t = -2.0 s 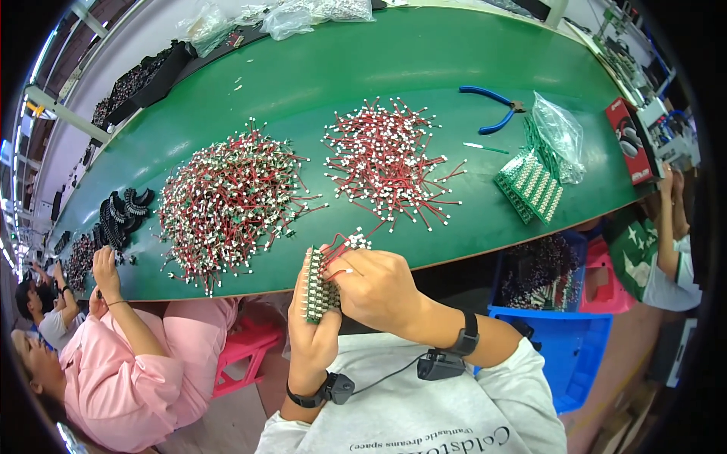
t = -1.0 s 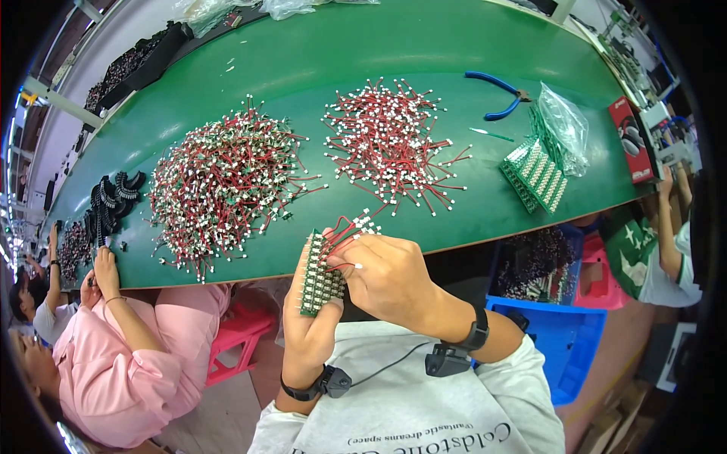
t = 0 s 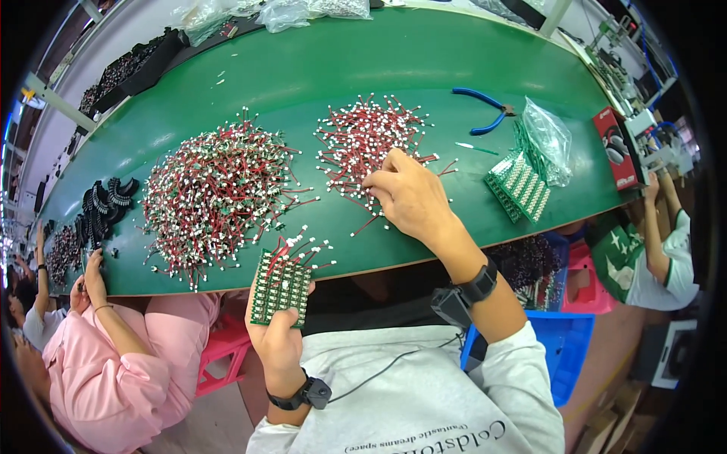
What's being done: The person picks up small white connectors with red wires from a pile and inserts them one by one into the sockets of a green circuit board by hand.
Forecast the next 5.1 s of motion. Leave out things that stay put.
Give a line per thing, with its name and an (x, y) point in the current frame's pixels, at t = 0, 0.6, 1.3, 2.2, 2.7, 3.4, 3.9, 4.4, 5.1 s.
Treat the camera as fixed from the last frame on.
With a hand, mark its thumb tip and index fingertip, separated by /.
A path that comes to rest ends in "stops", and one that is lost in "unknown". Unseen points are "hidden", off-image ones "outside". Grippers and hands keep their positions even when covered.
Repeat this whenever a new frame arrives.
green circuit board: (281, 289) (285, 286) (299, 280) (314, 281) (321, 280) (309, 284) (285, 284) (286, 283) (292, 280)
red wire with white connectors: (366, 187) (389, 134) (317, 275) (343, 275) (349, 273) (332, 281) hidden hidden hidden
red wire with white connectors: (366, 225) (366, 225) (366, 225) hidden hidden hidden (360, 229) (340, 220) (318, 275)
left hand: (289, 312)/(271, 258) (295, 310)/(275, 255) (322, 303)/(300, 256) (329, 304)/(304, 245) (330, 307)/(309, 244) (318, 304)/(295, 249) (296, 310)/(275, 254) (297, 309)/(278, 251) (304, 308)/(281, 253)
right hand: (379, 188)/(373, 181) (393, 134)/(387, 128) (318, 281)/(322, 272) (333, 281)/(333, 273) (341, 279)/(342, 273) (346, 280)/(342, 271) (363, 228)/(358, 221) (344, 220)/(343, 213) (320, 291)/(319, 284)

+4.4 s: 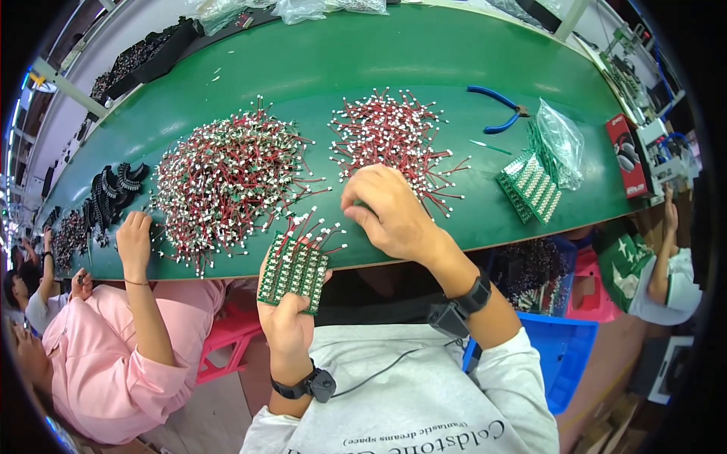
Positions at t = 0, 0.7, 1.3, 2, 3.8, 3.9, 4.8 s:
green circuit board: (292, 274) (299, 271) (313, 272) (324, 280) (306, 265) (307, 265) (284, 273)
red wire with white connectors: (349, 212) (325, 266) (333, 257) (350, 270) hidden hidden hidden
red wire with white connectors: hidden hidden hidden hidden (396, 146) (391, 144) (313, 277)
left hand: (302, 300)/(285, 242) (310, 299)/(289, 243) (337, 293)/(328, 261) (330, 308)/(312, 246) (320, 290)/(300, 240) (321, 290)/(300, 240) (304, 295)/(285, 248)
right hand: (353, 212)/(352, 206) (327, 282)/(326, 275) (338, 270)/(337, 261) (353, 277)/(344, 267) (398, 143)/(394, 141) (399, 144)/(395, 142) (319, 276)/(319, 269)

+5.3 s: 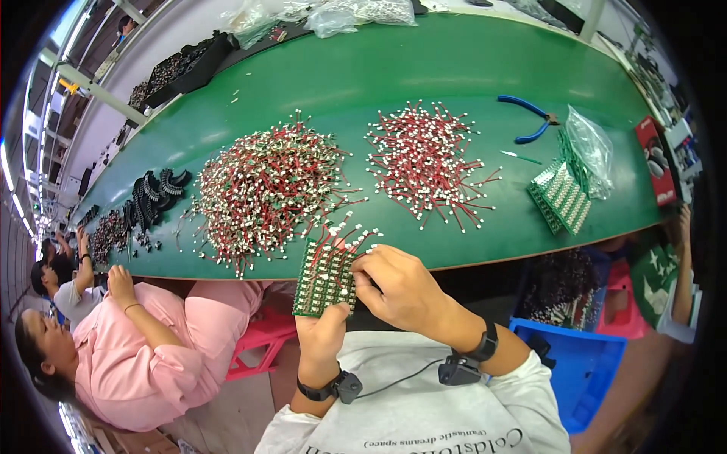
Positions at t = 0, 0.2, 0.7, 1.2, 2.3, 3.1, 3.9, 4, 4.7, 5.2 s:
green circuit board: (325, 279) (325, 282) (347, 282) (362, 286) (326, 274) (356, 277) (355, 271) (354, 270) (358, 275) (301, 264)
red wire with white connectors: (353, 267) (357, 261) (371, 261) (388, 268) hidden hidden hidden hidden hidden hidden
red wire with white connectors: hidden hidden hidden hidden (393, 256) (382, 263) (386, 252) (385, 251) (378, 254) hidden
left hand: (344, 304)/(326, 258) (342, 308)/(327, 259) (358, 308)/(354, 264) (371, 311)/(372, 273) (340, 299)/(319, 245) (371, 302)/(360, 264) (369, 293)/(354, 248) (369, 294)/(354, 248) (369, 299)/(359, 254) (316, 286)/(291, 238)
right hand: (359, 277)/(360, 268) (362, 273)/(363, 266) (380, 277)/(379, 267) (396, 279)/(391, 269) (402, 254)/(396, 252) (386, 270)/(387, 263) (387, 272)/(384, 261) (387, 271)/(384, 261) (382, 274)/(381, 257) (401, 204)/(397, 194)

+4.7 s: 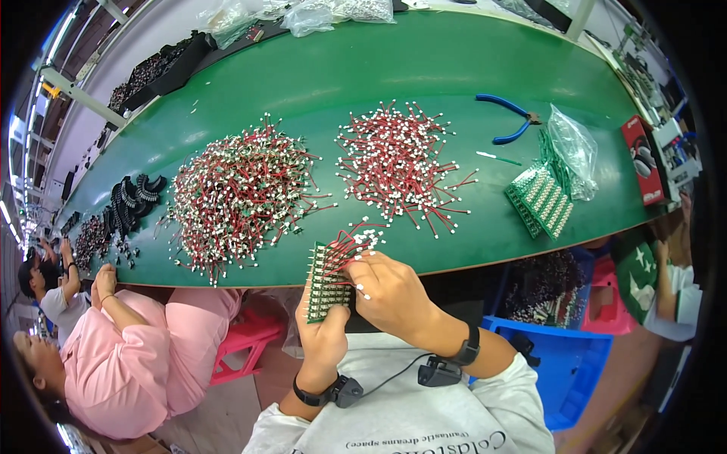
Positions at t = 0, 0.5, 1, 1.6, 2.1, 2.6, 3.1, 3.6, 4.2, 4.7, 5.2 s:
green circuit board: (328, 281) (272, 271) (299, 228) (316, 225) (322, 227) (327, 229) stops
red wire with white connectors: (368, 225) (368, 225) (343, 213) (336, 233) (340, 212) (346, 214) (347, 214) (346, 213) (351, 224) stops
left hand: (341, 305)/(330, 260) (287, 293)/(262, 245) (312, 253)/(296, 212) (332, 241)/(312, 208) (341, 243)/(326, 214) (342, 245)/(330, 214) (341, 244)/(336, 221) (344, 241)/(340, 217) (345, 240)/(336, 213) (347, 241)/(326, 203) (347, 243)/(344, 220)
right hand: (352, 281)/(351, 264) (370, 209)/(366, 199) (351, 215)/(349, 207) (347, 236)/(343, 226) (345, 224)/(343, 214) (346, 232)/(346, 217) (347, 232)/(351, 219) stops

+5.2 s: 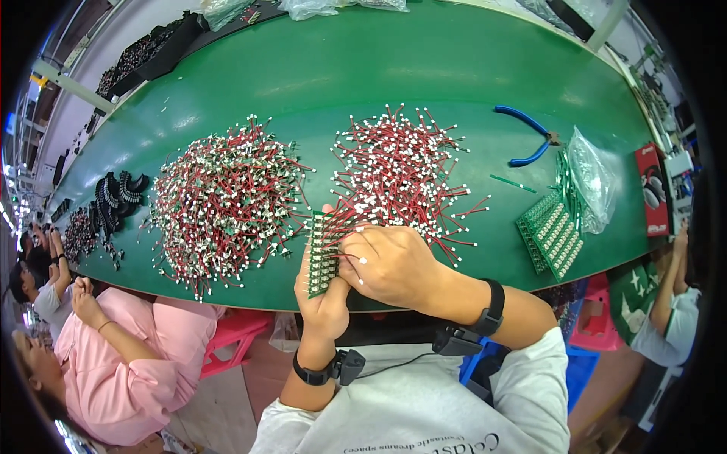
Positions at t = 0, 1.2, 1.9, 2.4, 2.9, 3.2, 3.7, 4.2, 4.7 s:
green circuit board: (323, 253) (281, 263) (304, 247) (307, 244) (309, 244) (318, 244) (325, 247) (329, 249) (335, 244)
red wire with white connectors: hidden (342, 212) (368, 167) (367, 189) (326, 266) (339, 246) (350, 243) stops
left hand: (341, 269)/(338, 245) (297, 286)/(266, 242) (320, 269)/(294, 231) (325, 267)/(300, 226) (327, 265)/(310, 234) (336, 261)/(313, 221) (343, 259)/(316, 218) (344, 258)/(318, 211) (343, 267)/(325, 210)
right hand: (344, 257)/(352, 251) (356, 223)/(354, 206) (373, 169)/(370, 161) (375, 188)/(361, 182) (342, 272)/(336, 265) (339, 263)/(345, 255) (343, 258)/(342, 246) (348, 261)/(349, 254) (351, 245)/(353, 236)

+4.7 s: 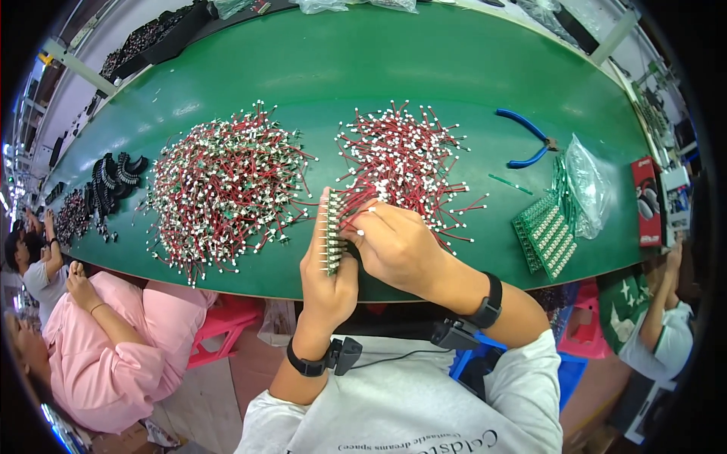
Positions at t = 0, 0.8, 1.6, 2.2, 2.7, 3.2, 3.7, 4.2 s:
green circuit board: (334, 233) (304, 228) (315, 228) (321, 232) (323, 231) (326, 231) (326, 230) (300, 232)
red wire with white connectors: hidden (337, 226) (341, 235) (348, 229) (350, 224) (355, 221) (351, 225) hidden
left hand: (341, 257)/(326, 198) (324, 248)/(308, 218) (331, 246)/(321, 221) (338, 248)/(318, 209) (344, 248)/(314, 199) (345, 249)/(323, 199) (336, 253)/(313, 201) (321, 246)/(305, 221)
right hand: (350, 234)/(353, 225) (348, 227)/(342, 222) (343, 241)/(342, 235) (344, 238)/(346, 225) (347, 242)/(349, 231) (347, 237)/(349, 231) (349, 231)/(351, 220) (370, 235)/(363, 228)

